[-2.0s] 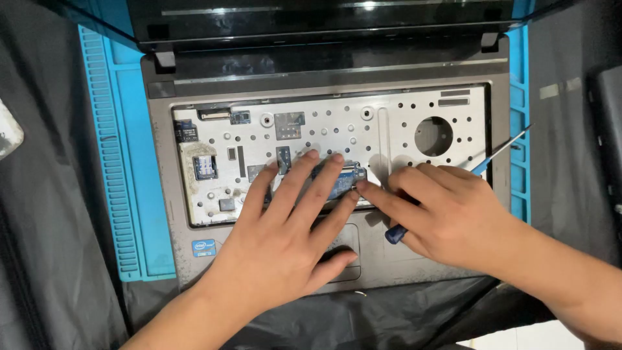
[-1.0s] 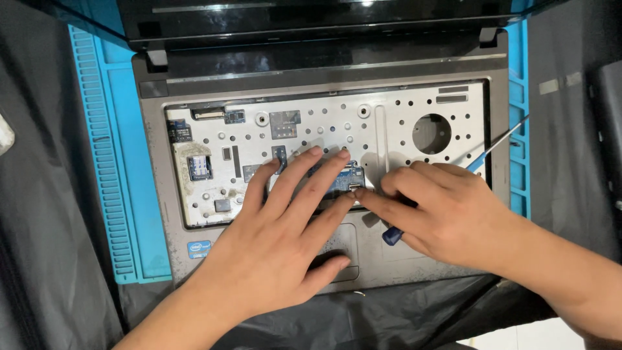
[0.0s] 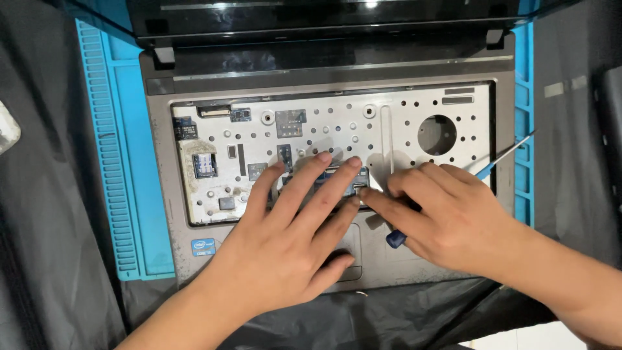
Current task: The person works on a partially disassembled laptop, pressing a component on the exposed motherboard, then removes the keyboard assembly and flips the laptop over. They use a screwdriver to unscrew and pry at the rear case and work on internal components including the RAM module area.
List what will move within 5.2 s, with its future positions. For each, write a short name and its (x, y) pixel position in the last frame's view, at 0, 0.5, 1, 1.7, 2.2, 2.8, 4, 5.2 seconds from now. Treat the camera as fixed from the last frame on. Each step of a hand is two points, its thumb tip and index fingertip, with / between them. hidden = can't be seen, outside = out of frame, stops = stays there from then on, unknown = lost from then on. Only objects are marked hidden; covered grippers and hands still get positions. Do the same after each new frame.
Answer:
blue and black screwdriver: (476, 178) (476, 178) (481, 177) (483, 176) (485, 176) (537, 271) (583, 278) (583, 278)
left hand: (348, 264)/(347, 198) (351, 266)/(348, 201) (348, 261)/(350, 199) (349, 258)/(350, 189) (349, 254)/(349, 187) (357, 249)/(366, 192) outside outside
right hand: (402, 211)/(369, 190) (399, 209)/(367, 195) (401, 211)/(372, 182) (408, 215)/(369, 180) (410, 213)/(369, 184) (496, 337)/(535, 311) outside outside

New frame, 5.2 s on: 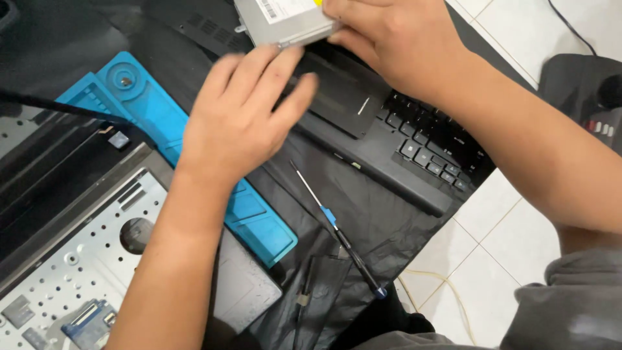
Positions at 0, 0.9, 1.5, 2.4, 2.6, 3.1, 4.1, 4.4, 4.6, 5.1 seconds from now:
black laptop keyboard: (400, 112) (394, 81) (407, 79) (490, 107) (409, 157) outside (66, 345) outside outside outside
silver optical drive: (290, 12) (185, 32) stops
left hand: (286, 103)/(302, 78) (339, 159)/(374, 127) (330, 128)/(340, 112) (310, 166)/(294, 113) (243, 178)/(253, 144) outside outside outside outside outside
right hand: (348, 37)/(340, 9) (445, 184)/(460, 87) (462, 172)/(497, 93) (561, 221)/(594, 135) (535, 235)/(562, 156) (290, 333)/(192, 315) (137, 245)/(72, 197) (129, 251)/(93, 225) (129, 251)/(90, 227) (134, 238)/(100, 223)

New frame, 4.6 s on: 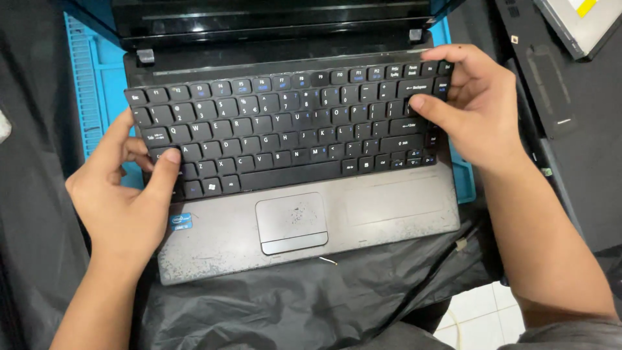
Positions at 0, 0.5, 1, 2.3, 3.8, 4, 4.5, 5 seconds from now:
black laptop keyboard: (294, 129) (294, 127) (294, 129) (299, 127) (314, 130) (313, 126) (304, 134) (300, 136)
left hand: (172, 149)/(139, 108) (181, 154)/(149, 136) (169, 152)/(149, 140) (209, 154)/(212, 110) (342, 176)/(322, 101) (294, 185)/(278, 118) (270, 196)/(241, 129) (253, 188)/(210, 122)
right hand: (413, 101)/(424, 58) (415, 97)/(422, 63) (408, 117)/(413, 64) (394, 121)/(403, 79) (395, 123)/(391, 82) (395, 125)/(389, 83) stops

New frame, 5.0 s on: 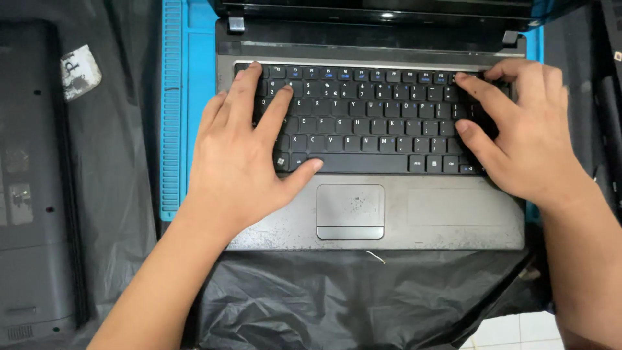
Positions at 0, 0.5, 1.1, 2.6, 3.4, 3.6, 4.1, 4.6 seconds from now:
left hand: (314, 165)/(286, 90) (285, 157)/(242, 96) (242, 137)/(230, 86) (309, 170)/(280, 95) (311, 179)/(300, 105) (311, 173)/(286, 95) (318, 203)/(321, 143) (327, 215)/(325, 142)
right hand: (463, 126)/(469, 83) (459, 131)/(471, 85) (458, 126)/(476, 91) (431, 151)/(442, 101) (420, 164)/(414, 105) (424, 167)/(430, 101) (406, 194)/(412, 138) (398, 202)/(392, 136)

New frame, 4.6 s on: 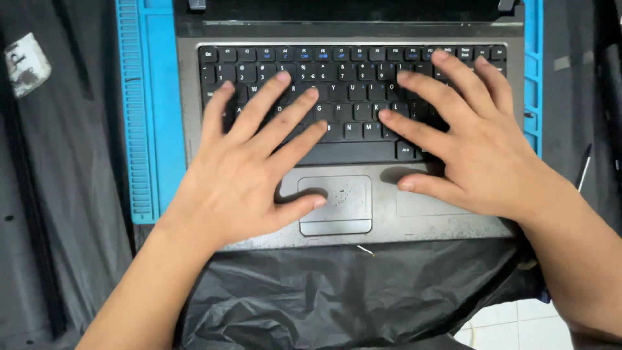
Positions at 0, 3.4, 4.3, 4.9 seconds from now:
Acer laptop: (354, 122) (371, 117) (375, 122) (375, 113)
left hand: (321, 199)/(317, 122) (299, 64)/outside (260, 77)/outside (243, 61)/(217, 4)
right hand: (397, 183)/(389, 113) outside outside (614, 144)/outside

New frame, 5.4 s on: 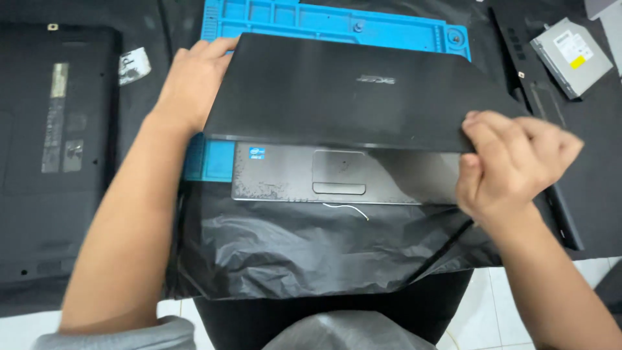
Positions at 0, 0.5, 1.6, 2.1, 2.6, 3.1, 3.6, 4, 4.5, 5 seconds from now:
Acer laptop: (358, 109) (354, 116) (351, 108) (381, 51) (391, 25) (388, 42) (343, 78) (331, 85) (344, 94) (336, 96)
left hand: (244, 87)/(244, 61) (213, 63)/(231, 51) (217, 79)/(235, 25) (264, 65)/(257, 33) (263, 61)/(247, 40) (260, 69)/(251, 31) (240, 140)/(240, 115) (225, 140)/(235, 109) (240, 163)/(235, 128) (223, 187)/(225, 114)
right hand: (465, 143)/(470, 123) (439, 180)/(449, 158) (446, 178)/(433, 146) (520, 77)/(508, 36) unknown

